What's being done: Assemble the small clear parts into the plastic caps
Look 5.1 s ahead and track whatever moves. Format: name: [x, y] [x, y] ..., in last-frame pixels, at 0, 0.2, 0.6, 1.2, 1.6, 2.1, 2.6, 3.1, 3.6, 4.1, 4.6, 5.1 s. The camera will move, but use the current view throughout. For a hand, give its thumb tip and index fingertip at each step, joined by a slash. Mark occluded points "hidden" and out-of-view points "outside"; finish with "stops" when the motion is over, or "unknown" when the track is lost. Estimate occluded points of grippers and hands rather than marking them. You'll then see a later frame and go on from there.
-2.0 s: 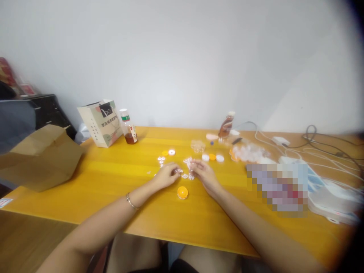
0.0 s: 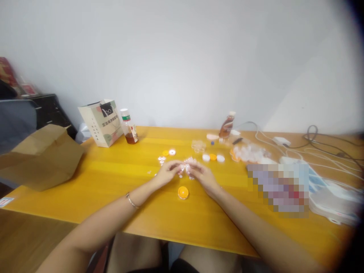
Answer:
orange round cap with clear rim: [183, 193] [183, 193] [183, 193] [183, 193] [183, 193] [183, 193] [183, 193] [183, 193] [183, 193] [184, 186] [185, 183] [186, 183]
small white plastic insert: [185, 168] [186, 167] [185, 169] [186, 169] [185, 170] [184, 171] [184, 169] [184, 171] [178, 162] [186, 174] [184, 179] [186, 180]
left hand: [183, 167]/[185, 165] [184, 168]/[184, 165] [184, 169]/[185, 166] [184, 169]/[186, 167] [185, 171]/[186, 169] [183, 168]/[184, 167] [183, 168]/[182, 164] [184, 170]/[184, 168] [177, 160]/[176, 159] [185, 173]/[185, 171] [185, 178]/[184, 177] [186, 181]/[186, 181]
right hand: [188, 169]/[187, 164] [188, 169]/[187, 165] [187, 170]/[187, 167] [187, 170]/[185, 166] [187, 171]/[185, 167] [186, 171]/[184, 168] [186, 172]/[183, 167] [186, 172]/[183, 169] [184, 196]/[182, 178] [183, 192]/[181, 183] [183, 189]/[187, 184] [183, 189]/[186, 183]

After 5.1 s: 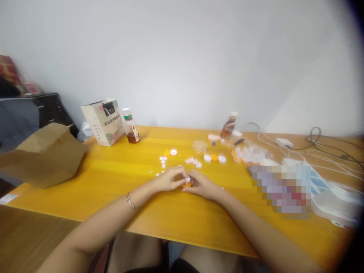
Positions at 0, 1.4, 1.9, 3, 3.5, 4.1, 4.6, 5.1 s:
orange round cap with clear rim: [188, 184] [189, 175] [190, 172] [191, 168] [191, 172] stops
small white plastic insert: [188, 180] [188, 171] [190, 169] [191, 163] [189, 169] hidden hidden hidden
clear plastic dome cap: hidden [198, 147] [200, 148] hidden [186, 169] stops
left hand: [187, 181]/[188, 181] [182, 166]/[182, 160] [200, 154]/[205, 146] unknown
right hand: [185, 189]/[187, 183] [186, 180]/[185, 174] [190, 178]/[186, 170] [190, 172]/[187, 169] [188, 176]/[184, 170] stops

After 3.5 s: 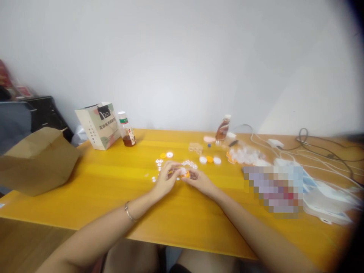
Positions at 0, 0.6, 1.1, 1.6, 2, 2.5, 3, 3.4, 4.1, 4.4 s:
left hand: [179, 170]/[181, 165] [180, 173]/[183, 169] [184, 179]/[184, 171] [182, 176]/[181, 167] [182, 177]/[179, 173] [182, 176]/[181, 168] [182, 175]/[181, 170] [182, 176]/[181, 173] [180, 174]/[184, 164] [181, 176]/[185, 171]

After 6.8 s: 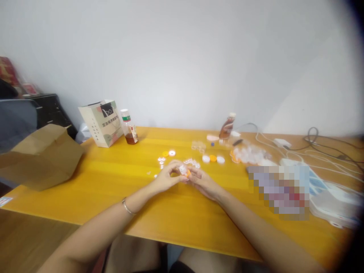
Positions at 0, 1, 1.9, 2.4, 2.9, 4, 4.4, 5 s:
orange round cap with clear rim: [187, 173] [187, 170] [199, 162] hidden hidden [230, 156] [230, 156] hidden
clear plastic dome cap: [183, 170] [182, 167] [200, 159] hidden hidden hidden hidden hidden
small white round gear: [160, 159] [160, 159] [160, 159] [160, 159] [160, 159] [160, 159] [165, 165] [175, 175]
left hand: [187, 178]/[188, 170] [188, 173]/[186, 172] [190, 181]/[191, 170] [190, 186]/[195, 176] [192, 190]/[196, 184] [156, 161]/[162, 159] unknown
right hand: [189, 176]/[183, 170] [190, 173]/[194, 168] [198, 162]/[200, 157] unknown

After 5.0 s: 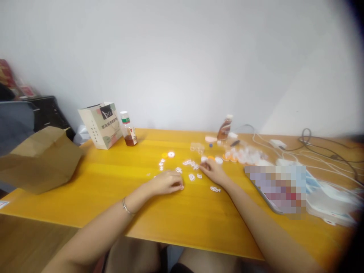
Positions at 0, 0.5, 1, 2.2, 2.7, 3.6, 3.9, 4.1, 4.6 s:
small white round gear: [174, 176] [183, 186] [183, 188] [183, 188] hidden hidden hidden hidden hidden
orange plastic disc cap: [165, 155] [165, 155] [165, 156] [185, 178] [183, 185] stops
left hand: [183, 187]/[182, 189] [184, 189]/[185, 190] [171, 164]/[170, 155] [188, 194]/[190, 187] [186, 203]/[189, 194] [153, 167]/[155, 167] [145, 169]/[147, 170] [146, 173]/[147, 172] [146, 174]/[147, 175]
right hand: [200, 166]/[202, 167] [200, 167]/[201, 167] [200, 167]/[201, 168] [201, 166]/[202, 168] [201, 167]/[202, 167] [187, 174]/[186, 176] [181, 185]/[180, 180] stops

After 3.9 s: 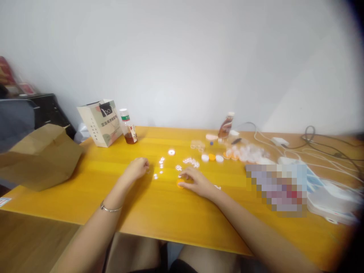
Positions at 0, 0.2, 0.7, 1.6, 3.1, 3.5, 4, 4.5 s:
left hand: [145, 167]/[147, 167] [146, 171]/[147, 170] [146, 172]/[147, 173] [181, 179]/[185, 178] [183, 181]/[184, 182] [183, 185]/[185, 184] [179, 185]/[184, 183] [181, 178]/[184, 177]
right hand: [181, 183]/[180, 178] [181, 184]/[180, 179] [182, 182]/[180, 180] [183, 180]/[184, 182] [187, 181]/[183, 183] [189, 183]/[183, 183] [185, 183]/[184, 184] [185, 181]/[183, 182]

